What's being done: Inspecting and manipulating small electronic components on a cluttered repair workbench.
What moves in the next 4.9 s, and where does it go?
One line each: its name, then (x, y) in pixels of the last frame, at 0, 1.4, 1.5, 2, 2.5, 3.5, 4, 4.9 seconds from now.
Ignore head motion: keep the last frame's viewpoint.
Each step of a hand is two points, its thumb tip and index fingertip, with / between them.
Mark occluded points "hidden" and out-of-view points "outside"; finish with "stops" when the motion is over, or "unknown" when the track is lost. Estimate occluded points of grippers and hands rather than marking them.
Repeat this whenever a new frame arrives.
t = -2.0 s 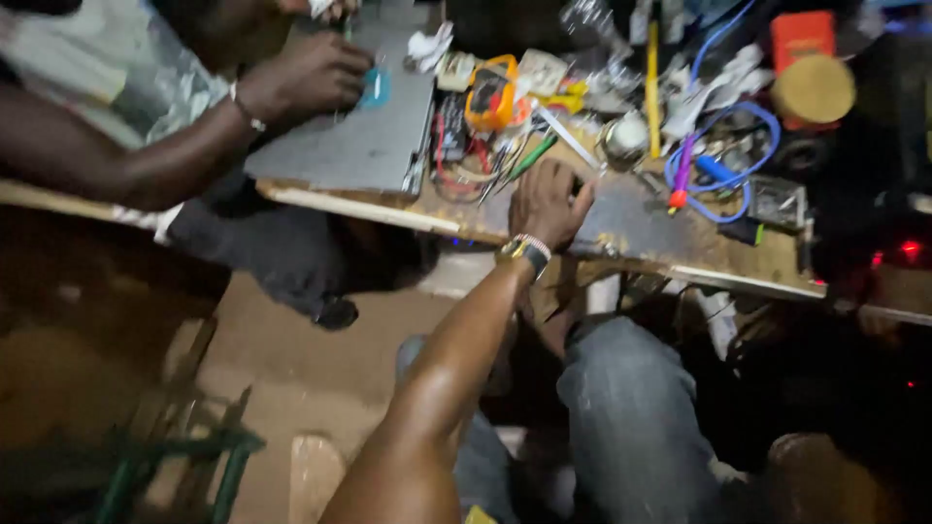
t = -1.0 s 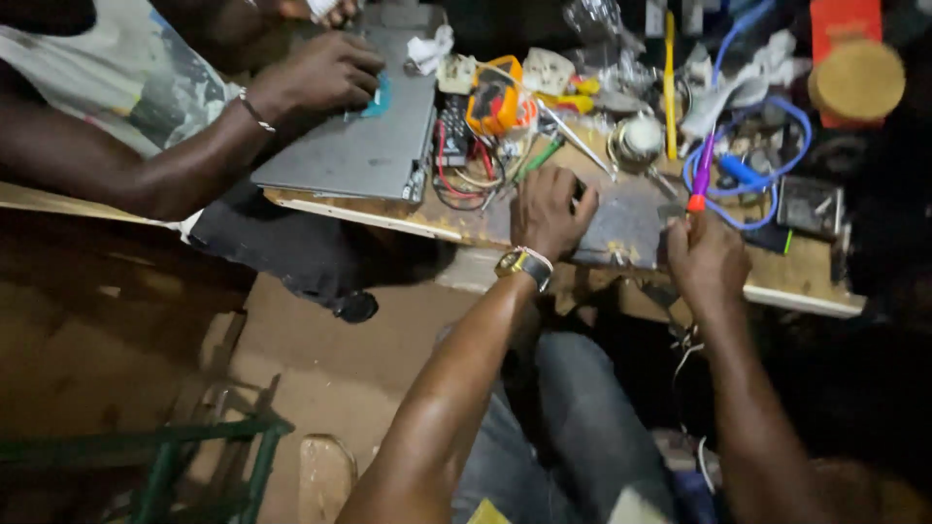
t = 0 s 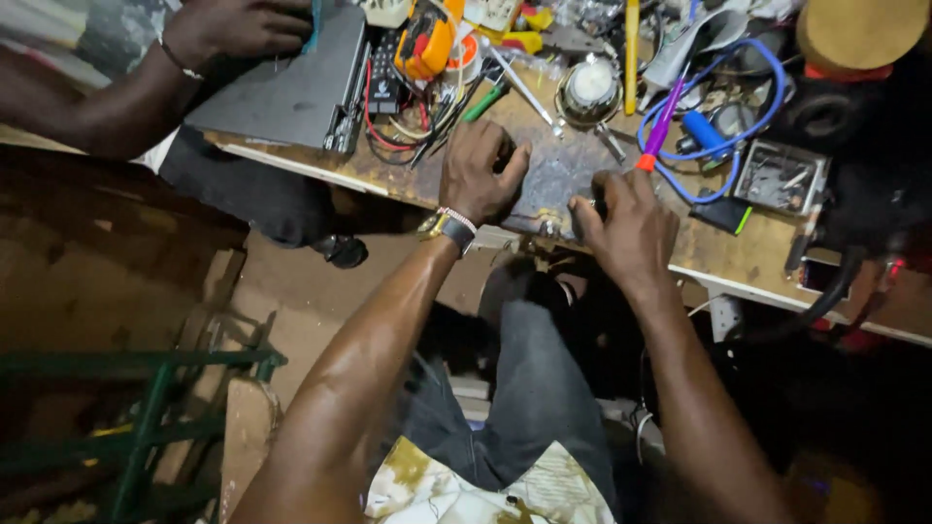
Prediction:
thin metal razor blade: (584, 202) (577, 192) (577, 189) (584, 193) (576, 171) (566, 178) (555, 191) hidden
left hand: (528, 144)/(499, 156) (517, 142)/(499, 143) (518, 142)/(500, 143) (513, 140)/(499, 146) (506, 148)/(498, 147) (497, 142)/(505, 132) stops
right hand: (575, 203)/(597, 181) (558, 203)/(581, 176) (558, 204)/(580, 177) (565, 189)/(578, 178) (581, 183)/(586, 168) (577, 178)/(576, 170) (555, 194)/(555, 177) (530, 206)/(551, 158)

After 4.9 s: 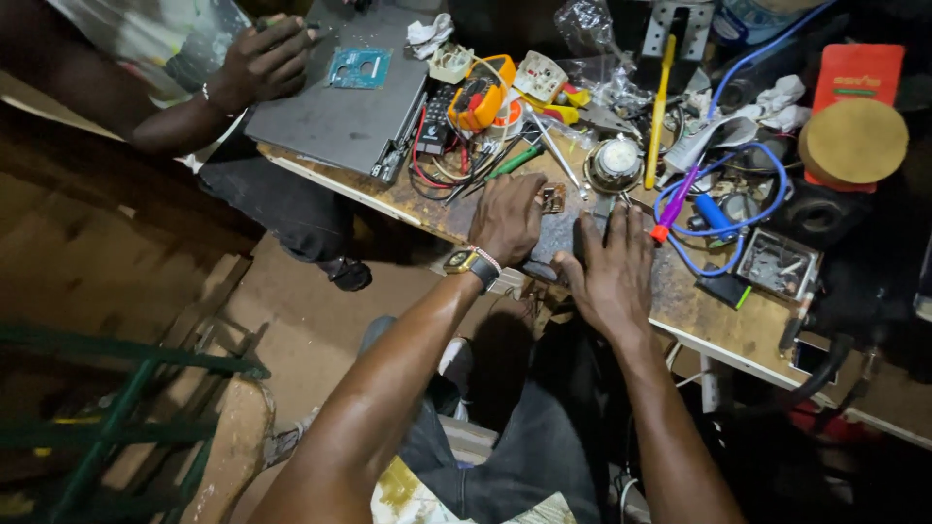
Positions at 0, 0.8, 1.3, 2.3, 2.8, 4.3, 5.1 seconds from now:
small brown circuit board: (550, 199) (551, 197) (551, 199) (543, 204) (554, 217) (578, 236) (576, 239)
left hand: (537, 199)/(547, 182) (535, 201)/(543, 188) (536, 203)/(542, 190) (528, 196)/(533, 178) (541, 209)/(548, 202) (575, 254)/(579, 215) (574, 250)/(570, 218)
right hand: (560, 255)/(585, 216) (589, 244)/(590, 222) (593, 257)/(586, 234) (604, 237)/(610, 222) (604, 235)/(608, 226) stops

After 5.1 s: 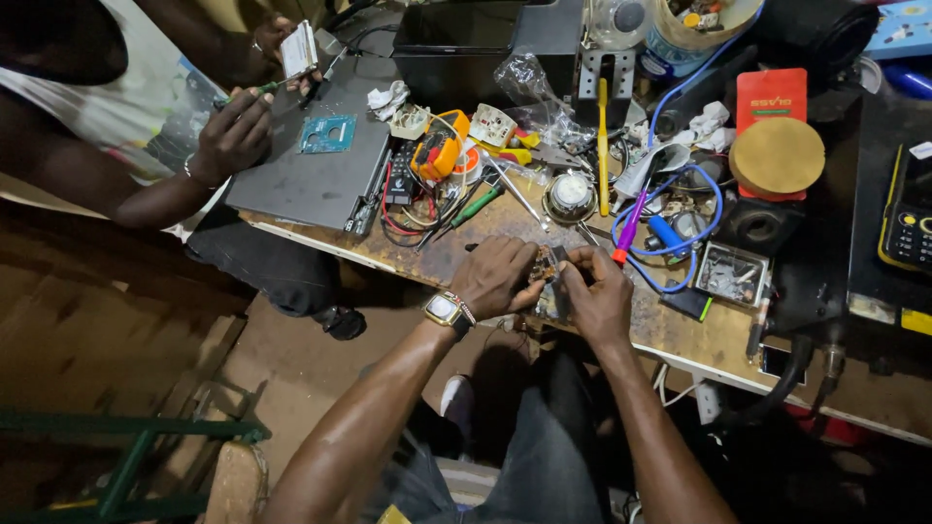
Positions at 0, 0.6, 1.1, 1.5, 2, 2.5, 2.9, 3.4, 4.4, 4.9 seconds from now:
small brown circuit board: (542, 269) (541, 268) (543, 270) (542, 270) (545, 269) (545, 270) (548, 269) (549, 271) (542, 284) (509, 213)
left hand: (542, 280)/(534, 251) (542, 279)/(534, 253) (543, 279)/(535, 250) (542, 279)/(535, 251) (544, 278)/(540, 251) (546, 279)/(540, 252) (545, 279)/(543, 250) (545, 281)/(546, 252) (547, 288)/(538, 263) (529, 251)/(520, 224)
right hand: (566, 264)/(569, 259) (566, 263)/(568, 258) (566, 263)/(568, 256) (563, 263)/(564, 258) (567, 261)/(566, 256) (568, 262)/(567, 257) (572, 260)/(572, 254) (573, 259)/(570, 250) (584, 254)/(585, 247) (586, 254)/(584, 244)

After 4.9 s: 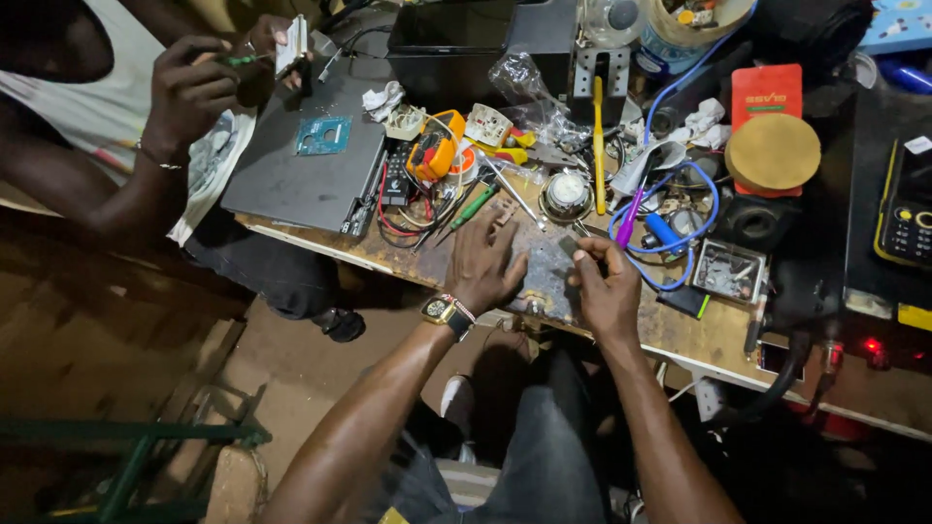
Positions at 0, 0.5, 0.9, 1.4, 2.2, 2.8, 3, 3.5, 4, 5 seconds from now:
thin metal razor blade: (569, 246) (550, 256) (544, 251) (553, 251) (577, 252) (579, 246) (575, 248) (568, 241) stops
left hand: (524, 251)/(515, 223) (538, 266)/(525, 257) (533, 264)/(526, 256) (537, 266)/(526, 256) (530, 251)/(521, 253) (577, 253)/(576, 250) (566, 250)/(568, 251) (557, 250)/(559, 250) (548, 246)/(550, 248) (554, 249)/(558, 247)
right hand: (582, 253)/(580, 243) (569, 260)/(561, 245) (555, 269)/(554, 241) (559, 264)/(561, 261) (582, 252)/(592, 239) (590, 246)/(598, 233) (583, 249)/(603, 237) (573, 253)/(588, 240) (565, 256)/(572, 249) (571, 254)/(573, 248)

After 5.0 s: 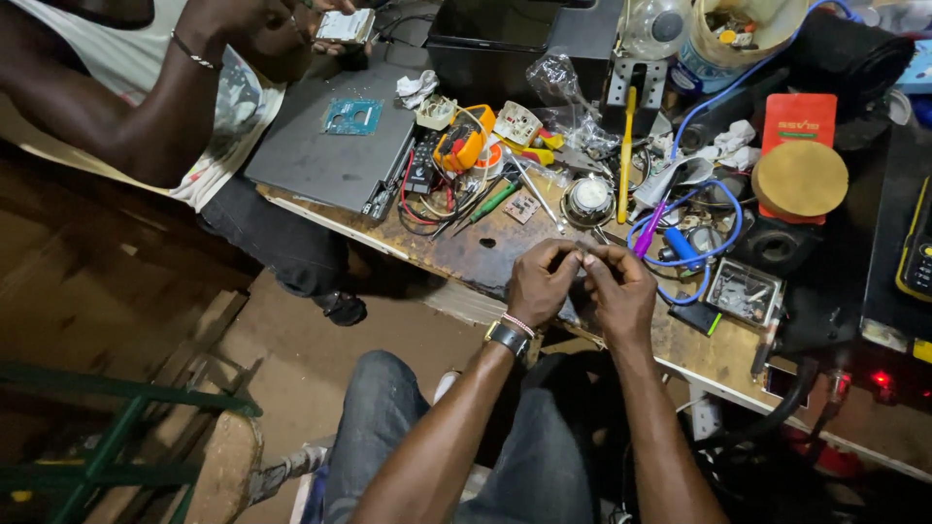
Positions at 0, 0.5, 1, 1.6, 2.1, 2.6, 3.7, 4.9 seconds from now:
left hand: (576, 253)/(580, 251) (575, 251)/(578, 252) (575, 247)/(581, 251) (567, 246)/(577, 247) (576, 248)/(580, 246) (572, 249)/(574, 256) (571, 263)/(576, 271) (578, 260)/(578, 253)
right hand: (592, 260)/(594, 254) (596, 258)/(593, 255) (599, 255)/(592, 258) (602, 251)/(595, 254) (604, 254)/(595, 252) (588, 260)/(591, 257) (573, 279)/(575, 237) (590, 268)/(585, 236)

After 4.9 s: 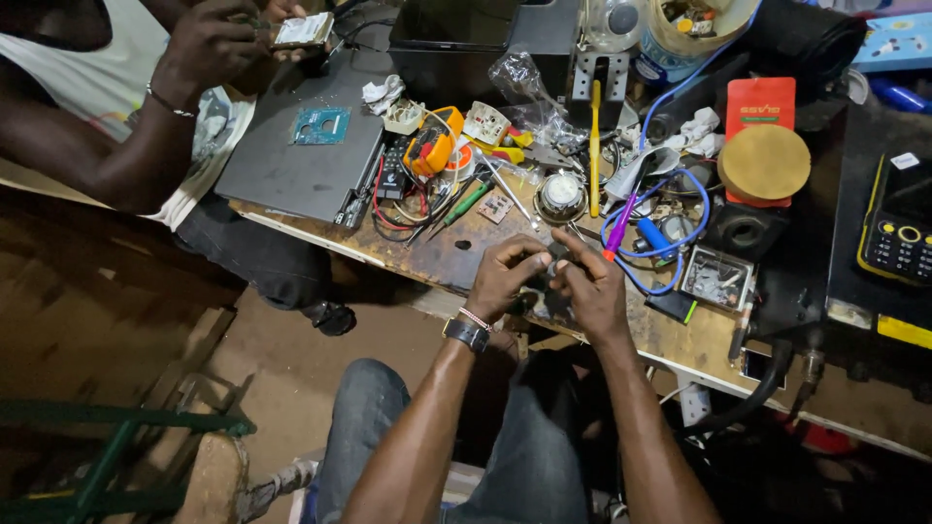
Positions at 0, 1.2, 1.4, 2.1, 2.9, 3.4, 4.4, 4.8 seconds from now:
right hand: (562, 265)/(557, 233) (557, 259)/(558, 242) (572, 252)/(569, 236) (567, 254)/(570, 236) (571, 255)/(576, 240) (564, 256)/(572, 243) stops

